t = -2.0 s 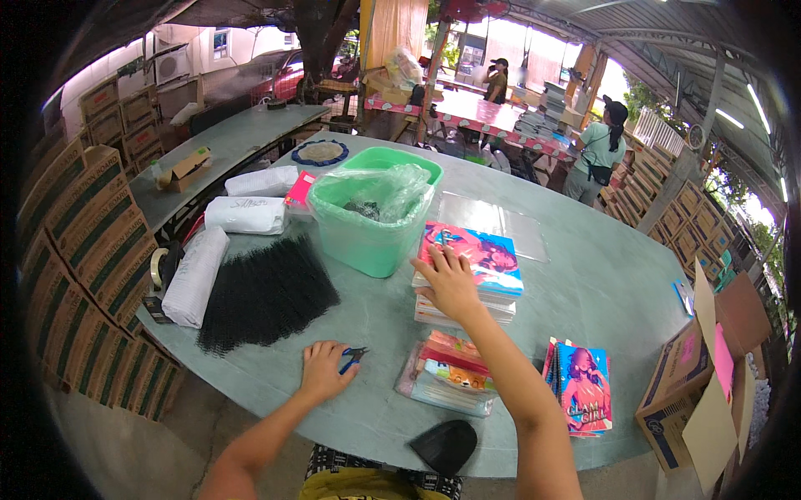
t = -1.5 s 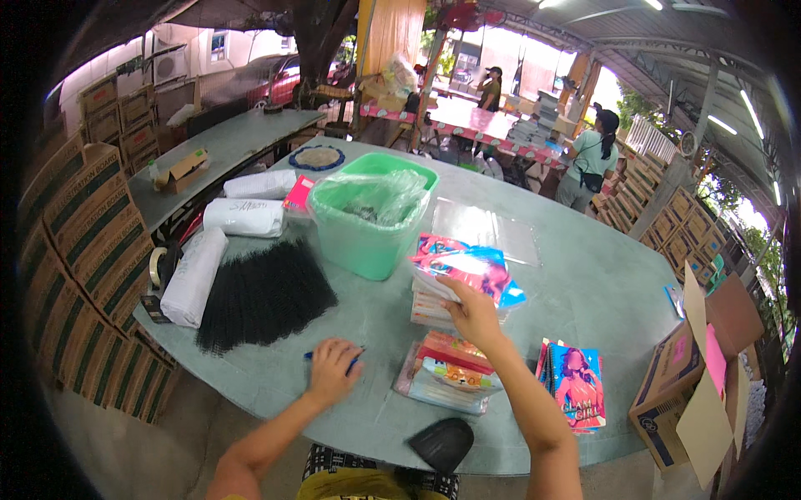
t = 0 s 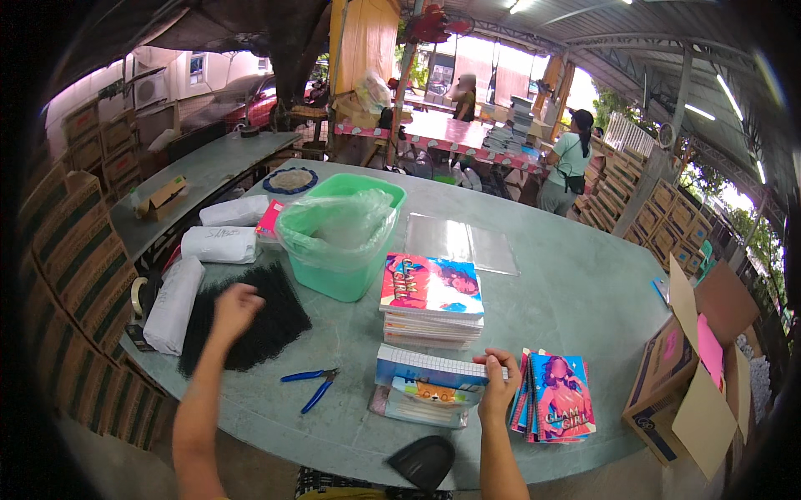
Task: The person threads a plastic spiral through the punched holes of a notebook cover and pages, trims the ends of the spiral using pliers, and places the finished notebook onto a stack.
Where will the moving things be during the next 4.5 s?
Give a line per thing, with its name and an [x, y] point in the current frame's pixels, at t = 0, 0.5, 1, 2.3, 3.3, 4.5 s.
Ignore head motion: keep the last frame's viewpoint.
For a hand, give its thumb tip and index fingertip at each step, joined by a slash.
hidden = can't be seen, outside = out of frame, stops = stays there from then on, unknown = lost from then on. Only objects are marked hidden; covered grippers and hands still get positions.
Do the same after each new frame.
black rubber pad: [423, 461] [423, 461] [423, 461] [423, 461] [374, 388] [415, 380]
Glam Girl notebook: [429, 376] [430, 375] [442, 378] [442, 370] [425, 366] [447, 372]
black plastic spiral: hidden hidden hidden [350, 353] [338, 348] [389, 348]
left hand: [259, 309]/[254, 298] [203, 309]/[196, 309] [252, 283]/[251, 282] [365, 365]/[360, 352] [358, 367]/[363, 349] [399, 367]/[408, 351]
right hand: [495, 356]/[487, 358] [501, 362]/[487, 362] [404, 370]/[404, 347] [387, 362]/[389, 353] [446, 371]/[453, 369] [466, 374]/[468, 366]

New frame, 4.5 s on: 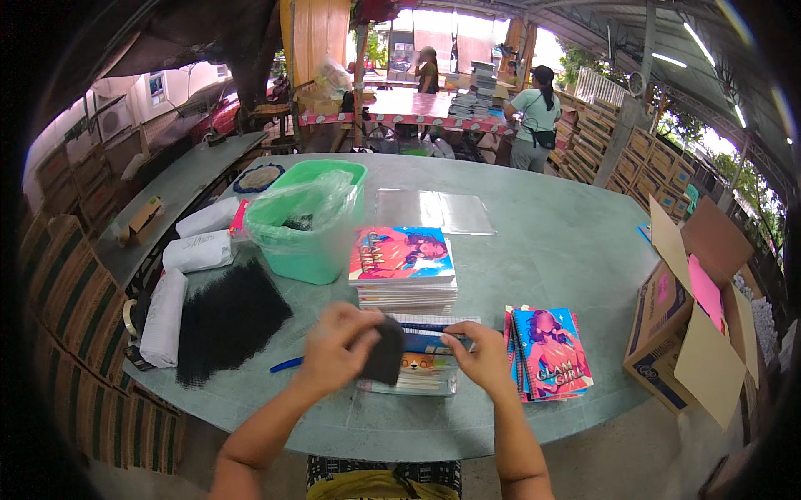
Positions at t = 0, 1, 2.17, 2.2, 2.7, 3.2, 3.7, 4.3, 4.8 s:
black rubber pad: [382, 349] [407, 361] [408, 433] stops
Glam Girl notebook: [423, 339] [435, 318] [397, 345] [397, 346] [391, 344] [394, 342] [396, 345] [391, 343] [388, 343]
black plastic spiral: [357, 320] hidden [371, 331] [370, 332] [370, 332] [377, 333] [386, 332] [389, 330] [377, 328]
left hand: [370, 338]/[375, 321] [394, 322]/[398, 303] [431, 352]/[431, 337] [432, 353]/[432, 338] [432, 349]/[423, 341] [430, 348]/[421, 335] [434, 346]/[434, 332] [460, 355]/[462, 344] [454, 351]/[452, 339]
right hand: [443, 339]/[444, 330] [442, 316]/[424, 327] [444, 352]/[444, 338] [444, 352]/[444, 337] [444, 350]/[447, 339] [440, 347]/[442, 338] [448, 346]/[449, 336] stops

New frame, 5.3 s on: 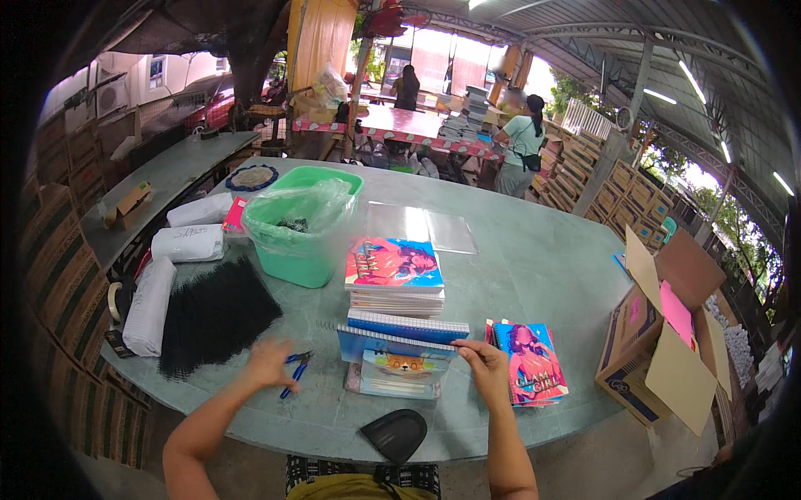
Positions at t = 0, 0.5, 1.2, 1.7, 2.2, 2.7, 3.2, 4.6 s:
blue-handled pliers: [298, 365] [281, 367] [328, 339] [321, 338] [291, 196] [293, 347] [283, 365] [283, 365]
Glam Girl notebook: [396, 349] [396, 343] [396, 350] [397, 350] [405, 350] [556, 332] [538, 366] [530, 365]
Glam Girl notebook: hidden hidden hidden hidden hidden [406, 343] [406, 343] [423, 358]
black plastic spiral: [390, 336] [389, 330] [388, 336] [392, 332] [404, 348] [583, 301] hidden hidden
left hand: [304, 382]/[300, 351] [289, 385]/[286, 374] [338, 353]/[331, 350] [326, 346]/[321, 342] [303, 207]/[290, 200] [293, 361]/[285, 341] [185, 311]/[177, 304] [277, 318]/[273, 320]
right hand: [461, 352]/[458, 344] [430, 352]/[432, 334] [355, 330]/[340, 321] [356, 328]/[359, 318] [401, 360]/[404, 351] [588, 356]/[580, 341] [557, 369]/[565, 357] [368, 360]/[360, 347]

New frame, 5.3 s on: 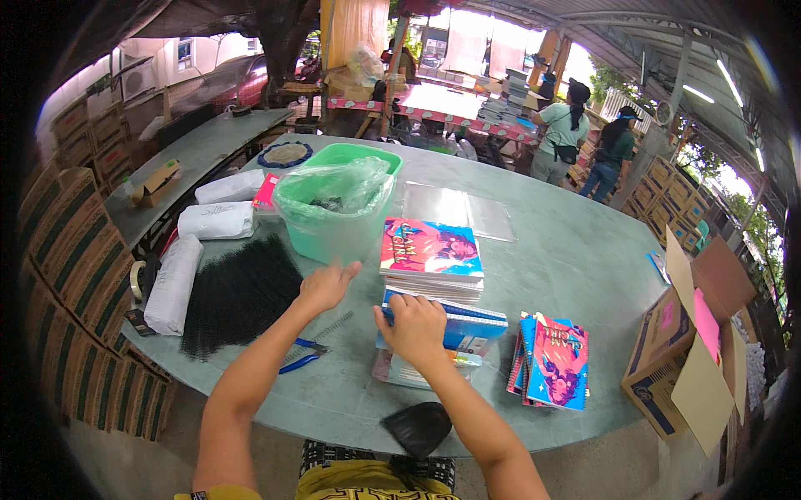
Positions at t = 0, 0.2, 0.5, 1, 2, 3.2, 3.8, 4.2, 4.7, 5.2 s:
black rubber pad: [418, 427] [418, 427] [418, 427] [418, 427] [378, 320] [419, 368] [429, 323] [455, 348] [428, 424] [428, 424]
Glam Girl notebook: [444, 332] [442, 331] [444, 337] [444, 334] [429, 338] [439, 336] [450, 338] [424, 336] stops
black plastic spiral: hidden [367, 290] [374, 306] [370, 311] [345, 313] [401, 316] [378, 317] [396, 312] [399, 330] [396, 327]
left hand: [357, 272]/[343, 271] [368, 285]/[364, 283] [382, 312]/[377, 303] [364, 317]/[359, 306] [374, 323]/[375, 303] [407, 343]/[416, 326] [428, 328]/[436, 307] [449, 333]/[458, 312] [451, 371]/[458, 360] [455, 352]/[448, 345]
right hand: [380, 309]/[397, 312] [385, 307]/[396, 300] [390, 314]/[395, 301] [379, 312]/[390, 309] [445, 336]/[450, 330] [468, 344]/[468, 334] [480, 334]/[466, 333] [495, 330]/[466, 332] [463, 350]/[463, 340] [465, 355]/[466, 342]

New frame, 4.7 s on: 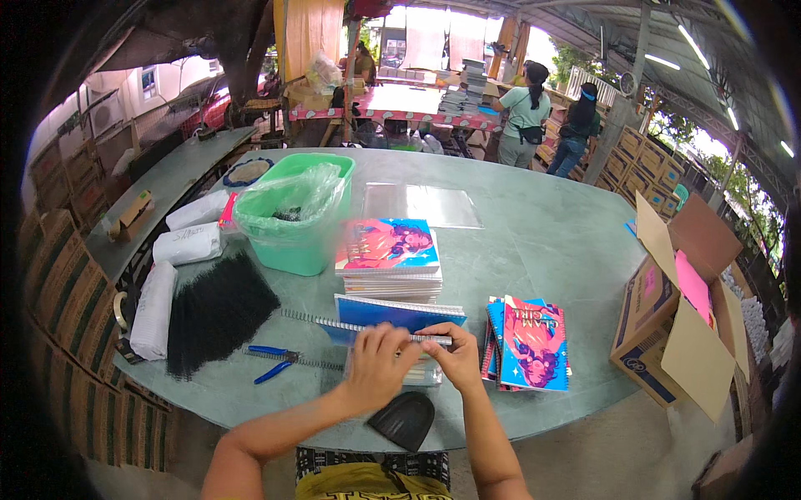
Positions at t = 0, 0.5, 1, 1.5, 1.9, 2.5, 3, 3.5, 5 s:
blue-handled pliers: [278, 360] [278, 360] [278, 360] [278, 360] [278, 360] [278, 360] [278, 360] [288, 353] [299, 326]
Glam Girl notebook: [388, 337] [385, 336] [383, 336] [386, 335] [389, 337] [380, 335] [357, 330] [376, 331] [369, 333]
left hand: [412, 364]/[416, 352] [412, 345]/[404, 338] [406, 344]/[400, 324] [405, 339]/[396, 331] [413, 343]/[403, 328] [446, 353]/[448, 341] [279, 289]/[276, 284] [281, 373]/[283, 342] [316, 344]/[317, 343]
right hand: [422, 341]/[422, 331] [426, 347]/[426, 333] [422, 341]/[425, 332] [428, 338]/[436, 326] [434, 338]/[434, 327] [440, 349]/[440, 340] outside [364, 338]/[352, 307] [334, 315]/[314, 304]

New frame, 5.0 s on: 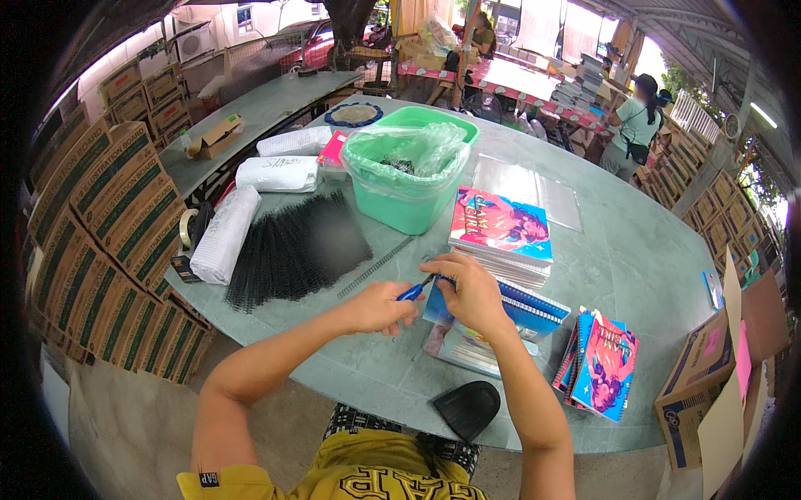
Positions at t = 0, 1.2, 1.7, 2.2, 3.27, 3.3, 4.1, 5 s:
blue-handled pliers: [414, 291] [380, 136] [396, 322] [377, 329] stops
Glam Girl notebook: [486, 317] [496, 327] [665, 309] [612, 363] stops
Glam Girl notebook: [512, 306] [512, 306] [512, 306] [512, 306] [501, 320] stops
black plastic spiral: [486, 301] [494, 325] [683, 311] [587, 360] stops
black plastic spiral: [376, 265] [376, 265] [376, 265] [395, 247] [409, 276] [411, 276] [407, 289] [421, 288]
left hand: [414, 311]/[412, 309] [414, 153]/[401, 158] [380, 331]/[371, 311] [394, 259]/[392, 251] [413, 292]/[413, 278] [414, 293]/[414, 280] [416, 304]/[419, 291] [433, 294]/[427, 283]
right hand: [443, 286]/[425, 269] [434, 312]/[438, 302] [670, 332]/[680, 323] [518, 308]/[529, 288] [434, 300]/[445, 288] [435, 299]/[444, 286] [451, 302]/[452, 289] [447, 301]/[448, 291]

